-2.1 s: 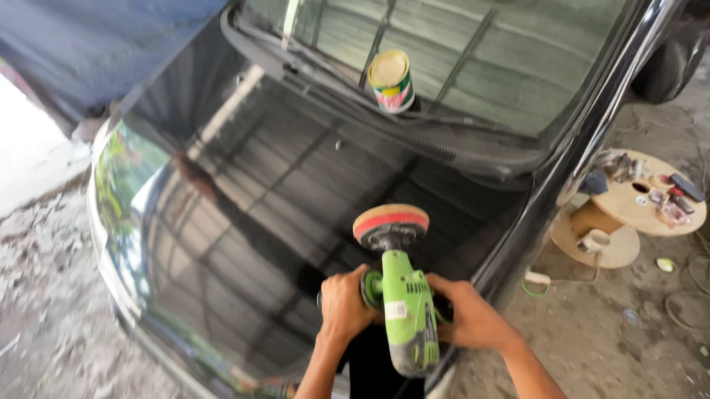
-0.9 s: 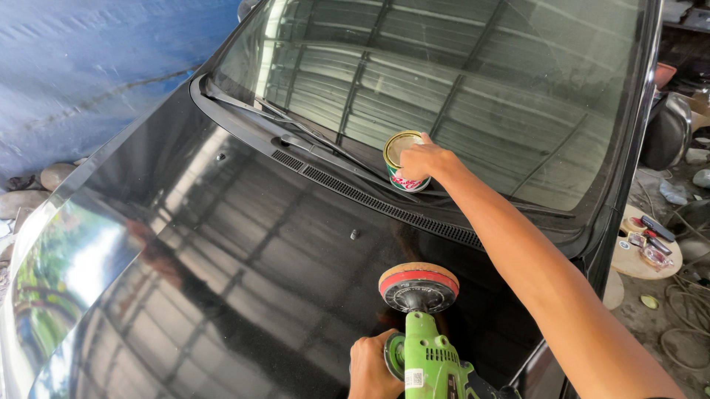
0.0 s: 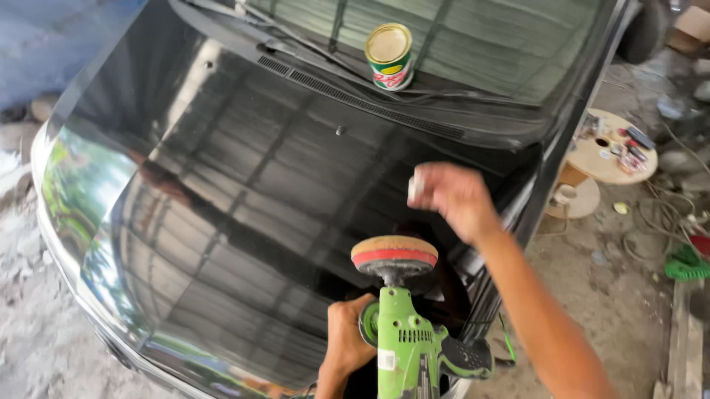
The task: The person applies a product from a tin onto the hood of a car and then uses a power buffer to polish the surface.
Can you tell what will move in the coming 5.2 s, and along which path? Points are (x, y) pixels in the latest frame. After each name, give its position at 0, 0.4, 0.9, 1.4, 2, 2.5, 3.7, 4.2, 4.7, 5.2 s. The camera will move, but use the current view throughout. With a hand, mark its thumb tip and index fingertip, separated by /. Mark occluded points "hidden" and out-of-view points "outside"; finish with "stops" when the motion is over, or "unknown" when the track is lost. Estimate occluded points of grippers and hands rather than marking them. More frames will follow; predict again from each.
green power buffer with red pad: (402, 321) outside outside outside outside outside outside outside outside outside
left hand: (396, 316)/(377, 316) outside outside outside outside outside outside outside outside outside
right hand: (439, 199)/(422, 175) outside outside outside outside outside outside outside (311, 389)/(355, 358) outside/(300, 379)

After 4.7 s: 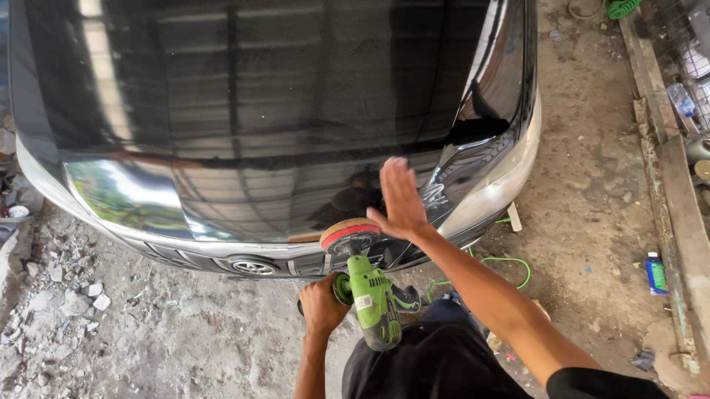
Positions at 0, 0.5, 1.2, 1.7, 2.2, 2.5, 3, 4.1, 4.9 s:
green power buffer with red pad: (366, 285) (363, 275) (355, 275) (323, 285) (319, 290) (320, 290) (303, 292) (298, 295) (296, 297)
left hand: (356, 288)/(344, 279) (354, 280)/(343, 274) (346, 279)/(332, 273) (307, 286)/(302, 269) (305, 291)/(295, 275) (306, 293)/(298, 278) (288, 293)/(279, 280) stops
right hand: (370, 210)/(388, 168) (363, 254)/(358, 213) (351, 230)/(355, 182) (342, 272)/(345, 244) (379, 224)/(416, 191) (350, 245)/(397, 217) (311, 276)/(309, 247) (331, 219)/(340, 185) (351, 243)/(362, 210)

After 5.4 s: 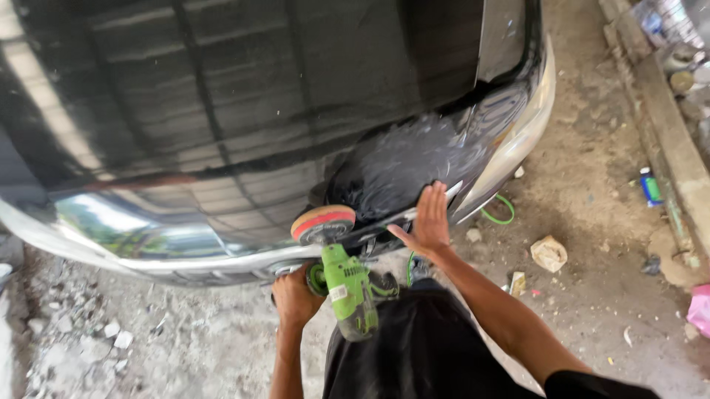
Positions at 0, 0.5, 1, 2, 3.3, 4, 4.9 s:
green power buffer with red pad: (343, 274) (336, 276) (346, 273) (354, 265) (343, 309) (361, 297) (377, 212)
left hand: (332, 276)/(319, 263) (325, 277)/(311, 264) (332, 278)/(321, 262) (341, 273)/(331, 264) (328, 300)/(321, 287) (342, 290)/(333, 282) (348, 245)/(330, 241)
right hand: (389, 226)/(427, 185) (391, 240)/(386, 207) (350, 254)/(339, 232) (334, 201)/(338, 160) (330, 282)/(346, 252) (385, 278)/(376, 235) (378, 238)/(396, 224)

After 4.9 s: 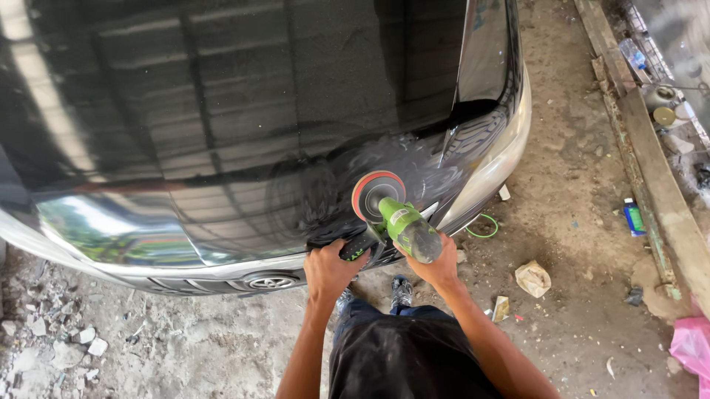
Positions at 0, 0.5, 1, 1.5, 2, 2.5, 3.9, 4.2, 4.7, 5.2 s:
green power buffer with red pad: (395, 218) (378, 226) (344, 229) (294, 229) (332, 217) (378, 191) (356, 183) (334, 191) (296, 210) (338, 204)
left hand: (367, 249)/(348, 245) (345, 256)/(330, 247) (314, 258)/(301, 252) (269, 260)/(251, 266) (309, 243)/(289, 252) (352, 214)/(323, 229) (325, 210)/(309, 213) (303, 222)/(289, 226) (268, 245)/(257, 249) (309, 232)/(294, 238)
right hand: (394, 244)/(411, 231) (378, 251)/(387, 237) (350, 260)/(363, 243) (306, 261)/(328, 243) (346, 248)/(372, 230) (385, 216)/(407, 204) (363, 208)/(378, 204) (341, 219)/(357, 217) (306, 235)/(334, 214) (346, 229)/(374, 216)

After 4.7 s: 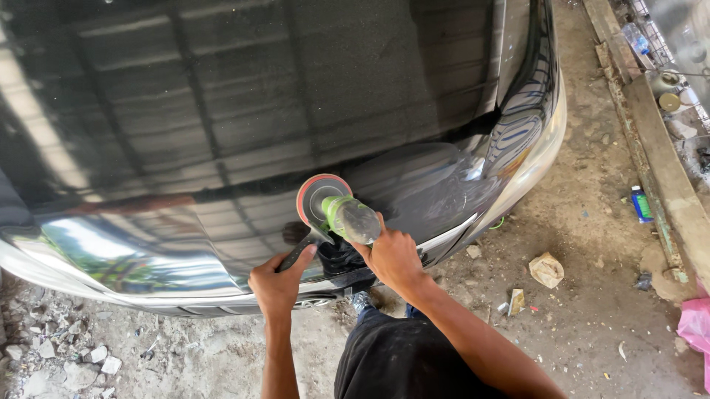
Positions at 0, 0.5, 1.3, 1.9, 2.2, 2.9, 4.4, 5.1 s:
green power buffer with red pad: (338, 213) (382, 204) (443, 191) (484, 175) (494, 166) (438, 162) (401, 171) (360, 194)
left hand: (313, 250)/(299, 255) (355, 235)/(337, 241) (415, 217)/(390, 223) (461, 196)/(431, 199) (470, 187)/(442, 194) (415, 194)/(393, 203) (378, 205)/(363, 217) (339, 235)/(322, 242)
right hand: (352, 238)/(377, 214) (392, 230)/(418, 215) (447, 219)/(470, 232) (487, 203)/(500, 198) (497, 193)/(506, 181) (448, 188)/(459, 179) (412, 197)/(423, 187) (374, 219)/(396, 200)

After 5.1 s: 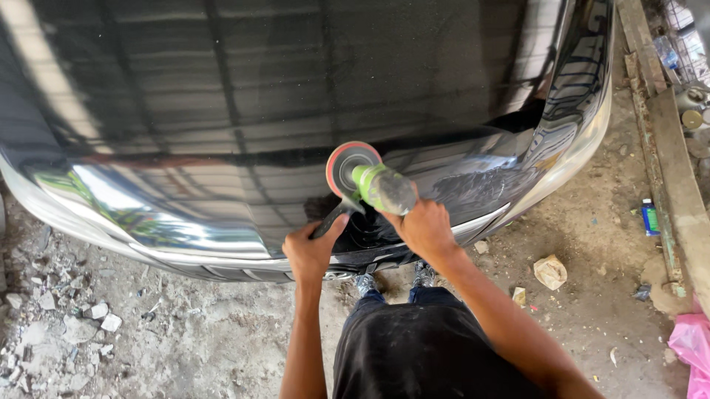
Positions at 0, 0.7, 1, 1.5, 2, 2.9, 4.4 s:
green power buffer with red pad: (369, 181) (390, 210) (405, 206) (443, 197) (485, 192) (504, 183) (386, 246)
left hand: (344, 219)/(325, 224) (362, 242)/(346, 250) (376, 236)/(357, 243) (416, 226)/(394, 232) (459, 215)/(430, 219) (476, 209)/(448, 212) (361, 282)/(347, 289)
right hand: (382, 207)/(405, 191) (400, 236)/(421, 230) (414, 233)/(430, 235) (449, 225)/(463, 229) (488, 220)/(503, 227) (505, 208)/(515, 194) (400, 277)/(419, 258)

